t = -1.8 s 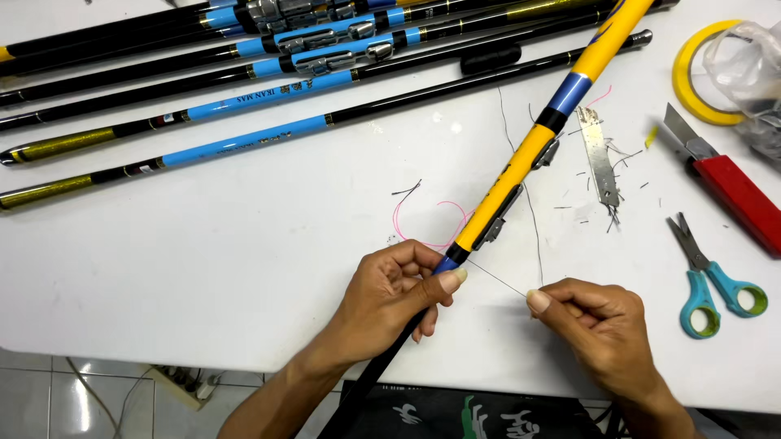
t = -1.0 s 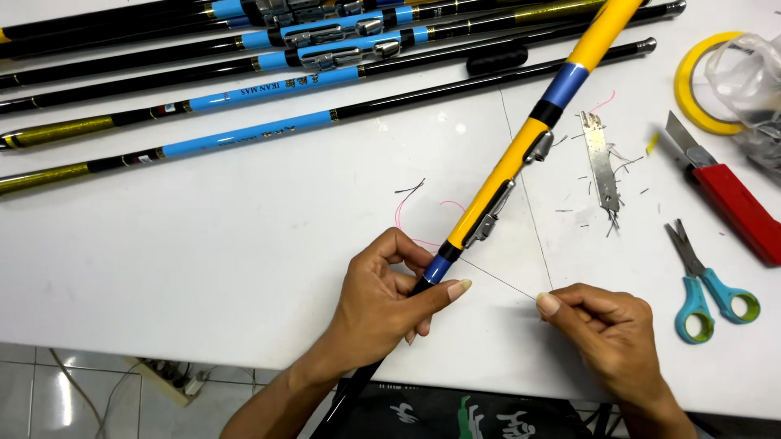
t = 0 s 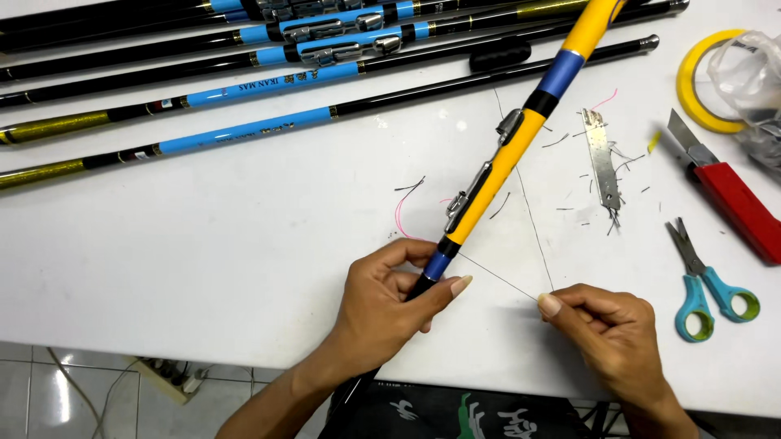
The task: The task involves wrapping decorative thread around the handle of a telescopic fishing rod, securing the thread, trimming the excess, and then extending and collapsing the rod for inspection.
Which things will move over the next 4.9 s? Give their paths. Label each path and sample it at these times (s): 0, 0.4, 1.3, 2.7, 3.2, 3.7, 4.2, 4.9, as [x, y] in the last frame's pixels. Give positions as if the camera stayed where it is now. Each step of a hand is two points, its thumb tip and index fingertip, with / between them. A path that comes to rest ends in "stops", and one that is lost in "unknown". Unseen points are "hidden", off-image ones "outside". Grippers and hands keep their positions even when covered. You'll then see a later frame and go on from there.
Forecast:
yellow and black telescopic fishing rod: [488, 189] [507, 193] [521, 212] [512, 199] [519, 213] [503, 197] [511, 202] [525, 217]
left hand: [463, 286]/[446, 262] [455, 263]/[470, 291] [481, 301]/[455, 280] [463, 286]/[452, 290] [478, 301]/[445, 292] [466, 291]/[464, 281] [452, 266]/[474, 289] [467, 278]/[483, 301]
right hand: [546, 304]/[542, 321] [534, 303]/[532, 320] [527, 302]/[525, 320] [530, 304]/[527, 320] [531, 303]/[529, 320] [537, 305]/[533, 323] [524, 304]/[522, 321] [519, 301]/[517, 320]

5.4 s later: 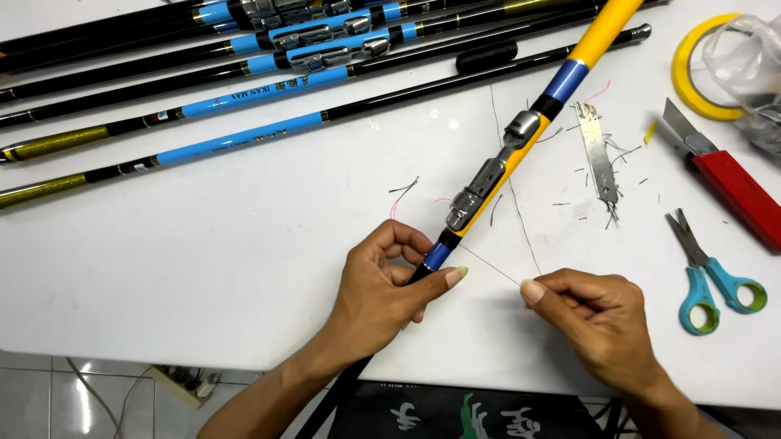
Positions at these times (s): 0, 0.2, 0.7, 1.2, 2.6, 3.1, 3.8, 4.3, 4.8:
yellow and black telescopic fishing rod: [491, 189] [480, 183] [467, 163] [476, 171] [475, 166] [473, 165] [494, 172] [468, 167] [453, 166]
black wrapping thread: [500, 272] [508, 249] [504, 203] [504, 212] [504, 220] [500, 224] [500, 227] [499, 224] [495, 222]
left hand: [461, 275]/[432, 256] [468, 252]/[433, 237] [470, 207]/[429, 199] [469, 218]/[442, 212] [447, 210]/[451, 224] [462, 231]/[436, 223] [450, 215]/[470, 240] [437, 211]/[454, 228] [444, 218]/[417, 214]
right hand: [529, 290]/[526, 308] [539, 270]/[534, 286] [530, 219]/[530, 242] [530, 229]/[527, 250] [536, 233]/[523, 249] [530, 243]/[527, 263] stops

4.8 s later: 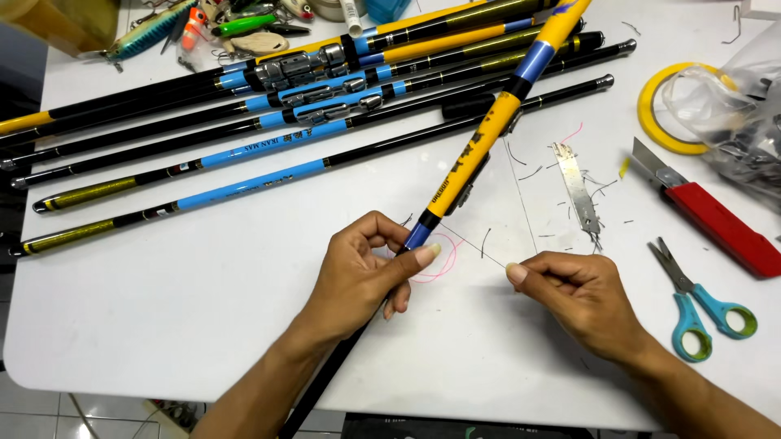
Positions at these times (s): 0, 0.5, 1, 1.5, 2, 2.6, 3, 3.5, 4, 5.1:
yellow and black telescopic fishing rod: [439, 205] [451, 207] [429, 201] [457, 212] [451, 208] [455, 211] [479, 220] [489, 220] [461, 211] [397, 184]
black wrapping thread: [484, 254] [486, 256] [482, 253] [485, 258] [484, 256] [483, 258] [490, 264] [491, 263] [483, 254] [411, 202]
pink thread loop: [436, 274] [436, 274] [436, 274] [436, 274] [436, 274] [436, 274] [436, 274] [436, 274] [436, 274] [433, 292]
left hand: [433, 252]/[409, 249] [450, 274]/[424, 252] [421, 240]/[422, 251] [428, 243]/[449, 267] [421, 237]/[446, 262] [429, 240]/[445, 272] [444, 256]/[463, 280] [457, 282]/[463, 240] [435, 267]/[442, 225] [391, 232]/[386, 187]
right hand: [514, 275]/[516, 294] [515, 275]/[517, 296] [514, 275]/[517, 296] [513, 278]/[513, 295] [512, 278]/[512, 296] [508, 277]/[511, 299] [508, 280]/[510, 299] [507, 278]/[506, 295] [518, 256]/[502, 295] [455, 318]/[466, 310]

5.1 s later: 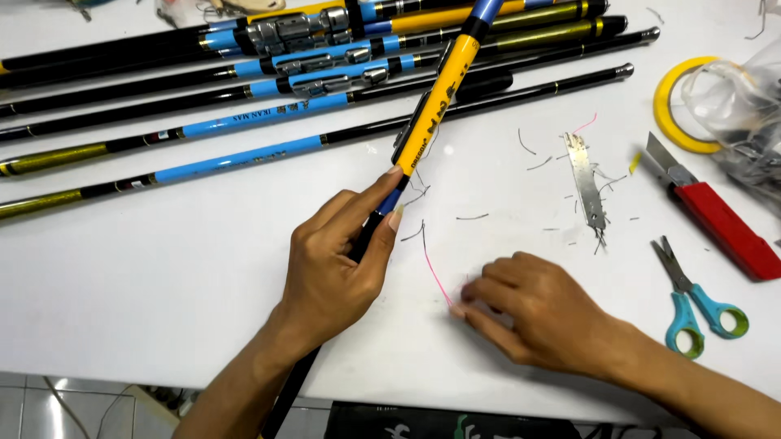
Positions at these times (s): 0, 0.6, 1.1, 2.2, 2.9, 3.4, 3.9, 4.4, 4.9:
yellow and black telescopic fishing rod: [406, 165] [404, 168] [406, 168] [406, 170] [410, 176] [412, 175] [416, 178] [425, 185] [428, 187]
black wrapping thread: [420, 185] [416, 184] [417, 186] [419, 187] [423, 190] [425, 191] [432, 209] [440, 206] [442, 212]
pink thread loop: [439, 283] [450, 306] [451, 303] [444, 293] [495, 246] [455, 219] [405, 183] stops
left hand: [396, 217]/[394, 167] [395, 217]/[393, 169] [397, 218]/[396, 170] [397, 218]/[396, 171] [398, 225]/[399, 177] [399, 226]/[400, 179] [444, 282]/[405, 182] [407, 238]/[416, 190] [406, 239]/[419, 193]
right hand: [456, 309]/[468, 301] [426, 246]/[420, 212] [426, 257]/[431, 233] [422, 230]/[430, 230] [560, 201]/[561, 185] outside [428, 245]/[453, 228] [441, 232]/[463, 220] [423, 231]/[444, 210]

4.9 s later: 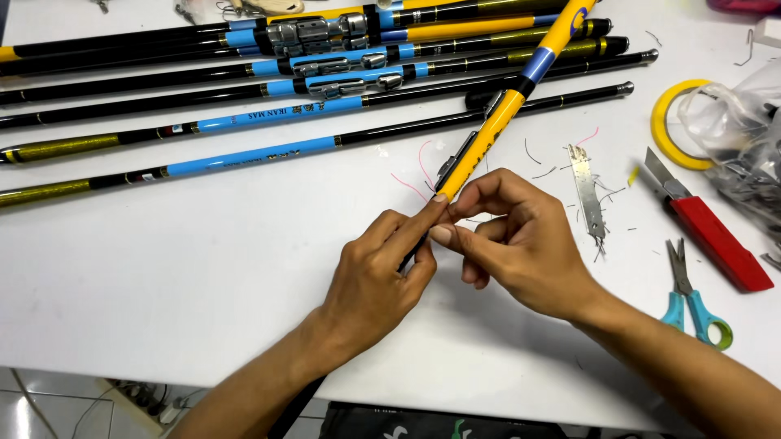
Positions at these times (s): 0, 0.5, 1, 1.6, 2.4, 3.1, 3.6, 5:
yellow and black telescopic fishing rod: [447, 191] [447, 193] [445, 194] [449, 192] [426, 176] [437, 180] [443, 182] [446, 176]
black wrapping thread: [459, 216] [467, 219] [465, 218] [501, 149] [456, 246] [511, 257] [515, 256] [501, 252]
pink thread loop: [425, 183] [425, 184] [429, 184] [428, 186] [429, 213] [434, 216] [448, 222] [407, 221]
left hand: [421, 241]/[439, 196] [423, 243]/[441, 199] [422, 242]/[440, 198] [422, 245]/[444, 204] [408, 226]/[414, 173] [414, 233]/[426, 181] [430, 236]/[431, 184] [431, 227]/[420, 233]
right hand: [442, 233]/[462, 214] [446, 229]/[478, 221] [469, 197]/[498, 211] [456, 188]/[458, 192] [477, 305]/[466, 276] [560, 295]/[580, 327] [565, 286]/[595, 323] [541, 281]/[581, 308]

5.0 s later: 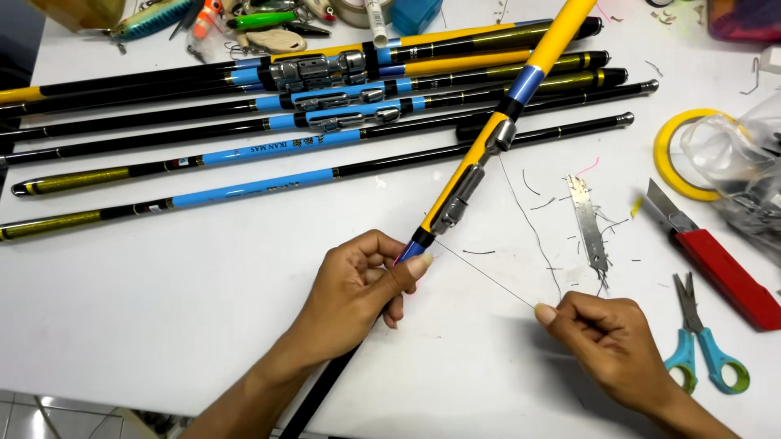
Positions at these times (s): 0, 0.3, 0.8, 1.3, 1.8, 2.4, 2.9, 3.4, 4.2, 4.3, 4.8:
yellow and black telescopic fishing rod: [441, 212] [453, 215] [460, 215] [462, 214] [474, 220] [459, 216] [472, 219] [455, 216] [466, 220] [468, 220] [456, 218]
pink thread loop: [402, 257] [406, 257] [415, 256] [424, 255] [426, 254] [429, 252] [435, 263] [418, 261] [434, 272] [435, 272] hidden
left hand: [425, 264]/[416, 268] [430, 266]/[431, 259] [426, 263]/[444, 279] [432, 269]/[429, 286] [439, 278]/[438, 297] [429, 266]/[428, 279] [440, 278]/[437, 293] [440, 276]/[418, 271] [426, 262]/[446, 286] [429, 262]/[438, 302] [422, 257]/[446, 279]

